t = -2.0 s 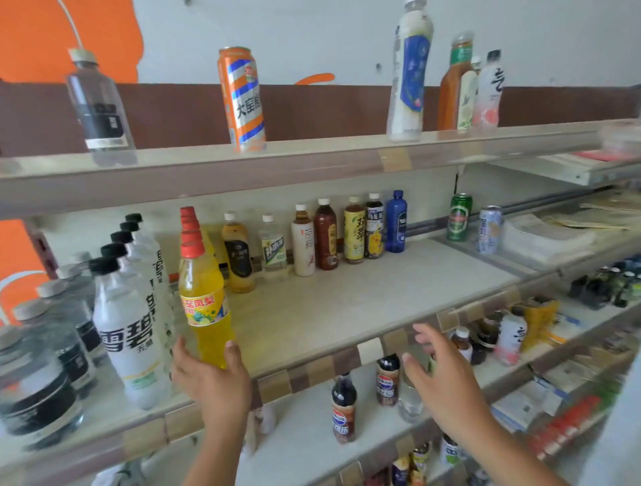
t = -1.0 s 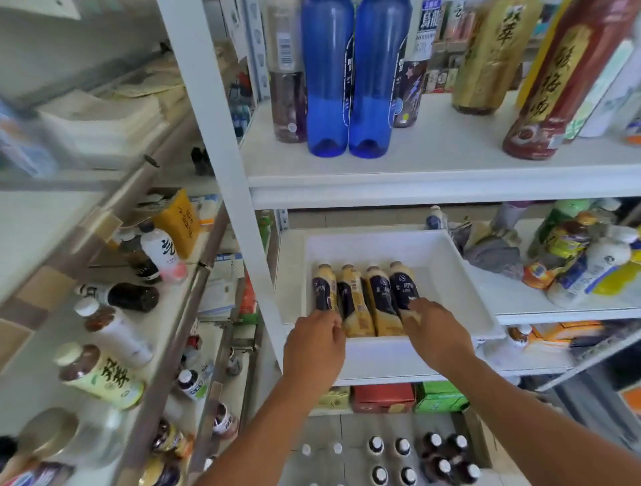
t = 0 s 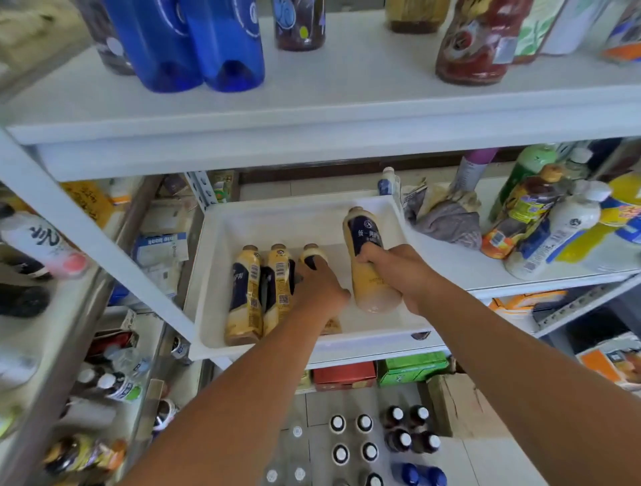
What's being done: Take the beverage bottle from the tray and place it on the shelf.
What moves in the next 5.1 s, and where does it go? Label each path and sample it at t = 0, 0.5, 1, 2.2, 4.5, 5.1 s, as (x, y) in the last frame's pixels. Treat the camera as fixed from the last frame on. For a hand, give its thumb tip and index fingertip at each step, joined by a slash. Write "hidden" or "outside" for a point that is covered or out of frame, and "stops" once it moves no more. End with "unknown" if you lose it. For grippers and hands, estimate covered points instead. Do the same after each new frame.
milk tea bottle with navy label: (370, 259) (392, 270) (331, 342) hidden hidden hidden
milk tea bottle with navy label: (319, 286) (329, 272) (224, 410) hidden hidden hidden
left hand: (347, 291)/(312, 254) (348, 266)/(317, 254) (269, 394)/(228, 341) unknown
right hand: (357, 257)/(363, 264) (387, 265)/(378, 280) (303, 351)/(311, 331) unknown

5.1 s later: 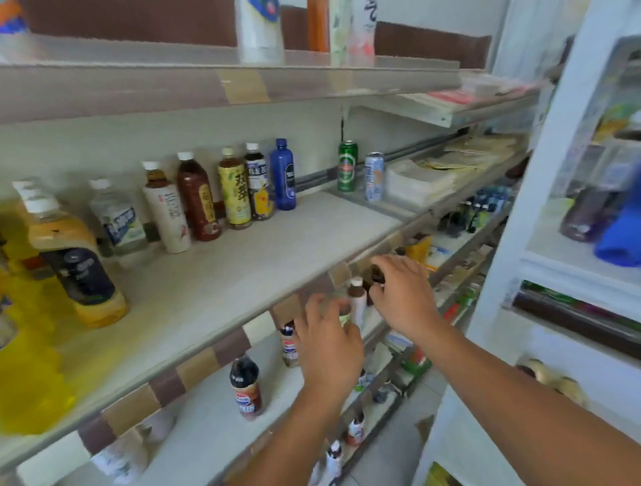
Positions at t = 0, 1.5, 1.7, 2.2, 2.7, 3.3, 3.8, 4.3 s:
milk tea bottle with navy label: hidden (583, 419) (580, 422) (618, 410) (592, 433) (403, 385) (155, 284) (93, 273)
milk tea bottle with navy label: hidden (620, 451) (620, 453) outside outside (462, 352) (271, 281) (184, 263)
left hand: (344, 325)/(345, 299) (590, 435)/(569, 430) (597, 430)/(566, 428) (626, 402)/(601, 409) (580, 428)/(581, 428) (430, 383)/(401, 363) (209, 287)/(176, 276) (139, 284)/(100, 271)
right hand: (374, 285)/(372, 261) (583, 434)/(626, 462) (586, 444)/(608, 461) outside (630, 461)/outside (444, 383)/(463, 353) (250, 323)/(276, 287) (166, 303)/(194, 266)

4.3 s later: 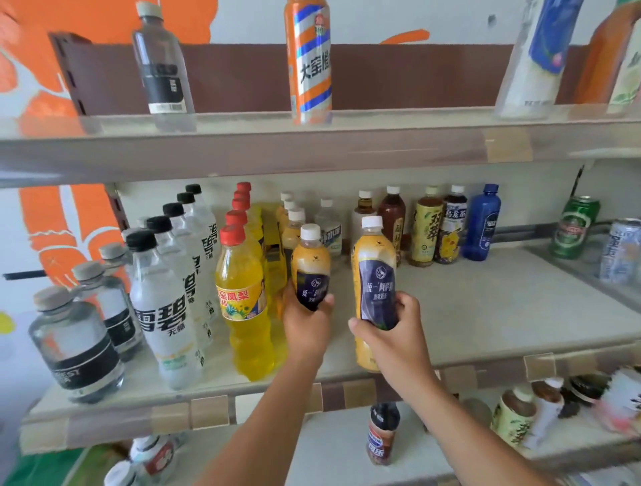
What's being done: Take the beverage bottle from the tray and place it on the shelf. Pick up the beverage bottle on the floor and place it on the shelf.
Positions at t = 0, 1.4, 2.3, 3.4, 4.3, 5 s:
milk tea bottle with navy label: (311, 279) (304, 256) stops
milk tea bottle with navy label: (375, 293) (344, 288) (310, 305) (303, 310) stops
left hand: (331, 295)/(309, 275) (326, 300)/(292, 281) (266, 403)/(265, 382) outside/(616, 471) outside outside
right hand: (351, 322)/(380, 297) (317, 324)/(352, 300) (285, 341)/(318, 302) outside unknown

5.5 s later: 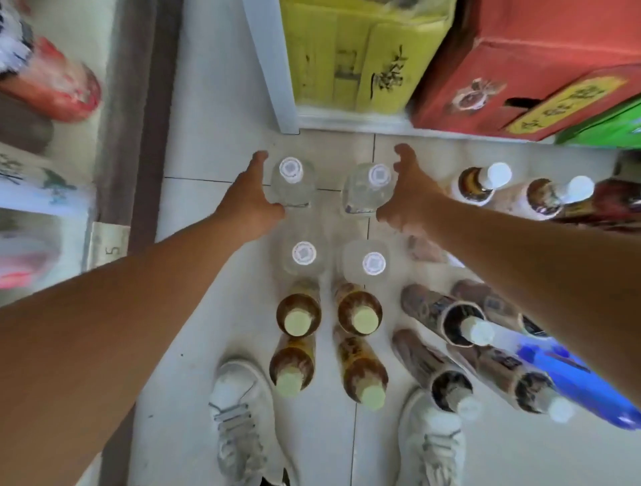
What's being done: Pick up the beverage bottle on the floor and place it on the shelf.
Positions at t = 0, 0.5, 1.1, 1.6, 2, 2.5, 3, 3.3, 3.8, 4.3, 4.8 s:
clear bottle with blue-green label: (292, 183) (283, 166) hidden hidden hidden hidden hidden hidden hidden hidden hidden
clear bottle with blue-green label: (368, 187) (375, 168) hidden hidden hidden hidden hidden hidden hidden hidden hidden
left hand: (287, 209)/(270, 154) (307, 200)/(281, 147) unknown
right hand: (383, 213)/(392, 145) (367, 201)/(383, 140) unknown

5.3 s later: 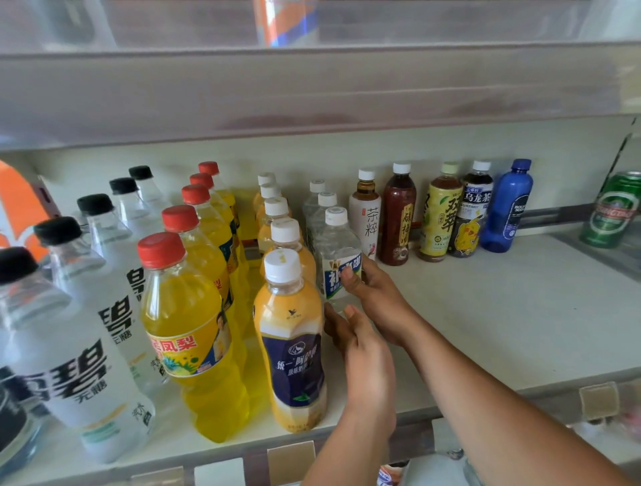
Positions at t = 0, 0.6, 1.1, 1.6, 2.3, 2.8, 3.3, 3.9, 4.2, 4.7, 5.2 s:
clear bottle with blue-green label: (339, 259) (331, 247) stops
left hand: (347, 305)/(323, 299) (431, 347)/(421, 305) outside outside outside outside outside outside outside outside outside
right hand: (336, 264)/(333, 253) (439, 291)/(446, 260) outside outside outside outside outside outside outside outside outside

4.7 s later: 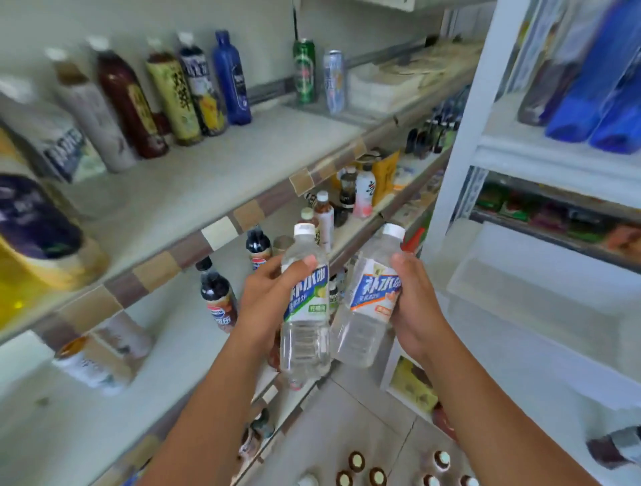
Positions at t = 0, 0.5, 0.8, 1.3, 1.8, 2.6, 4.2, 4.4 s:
clear bottle with blue-green label: (304, 303) (259, 273) (200, 238) (95, 160) (44, 114) (39, 110) stops
clear bottle with blue-orange label: (369, 296) (328, 258) (285, 222) (195, 173) (175, 138) (133, 139) (103, 151) (103, 155)
left hand: (314, 261)/(311, 261) (264, 219)/(258, 221) (222, 191)/(190, 176) (102, 122)/(51, 121) (57, 118)/(8, 114) (69, 154)/(33, 148) (169, 190)/(81, 148) (163, 190)/(78, 151)
right hand: (385, 257)/(381, 259) (325, 185)/(309, 200) (261, 160)/(254, 160) (175, 109)/(171, 107) (159, 83)/(155, 83) (117, 91)/(114, 83) (86, 152)/(76, 150) (100, 144)/(90, 150)

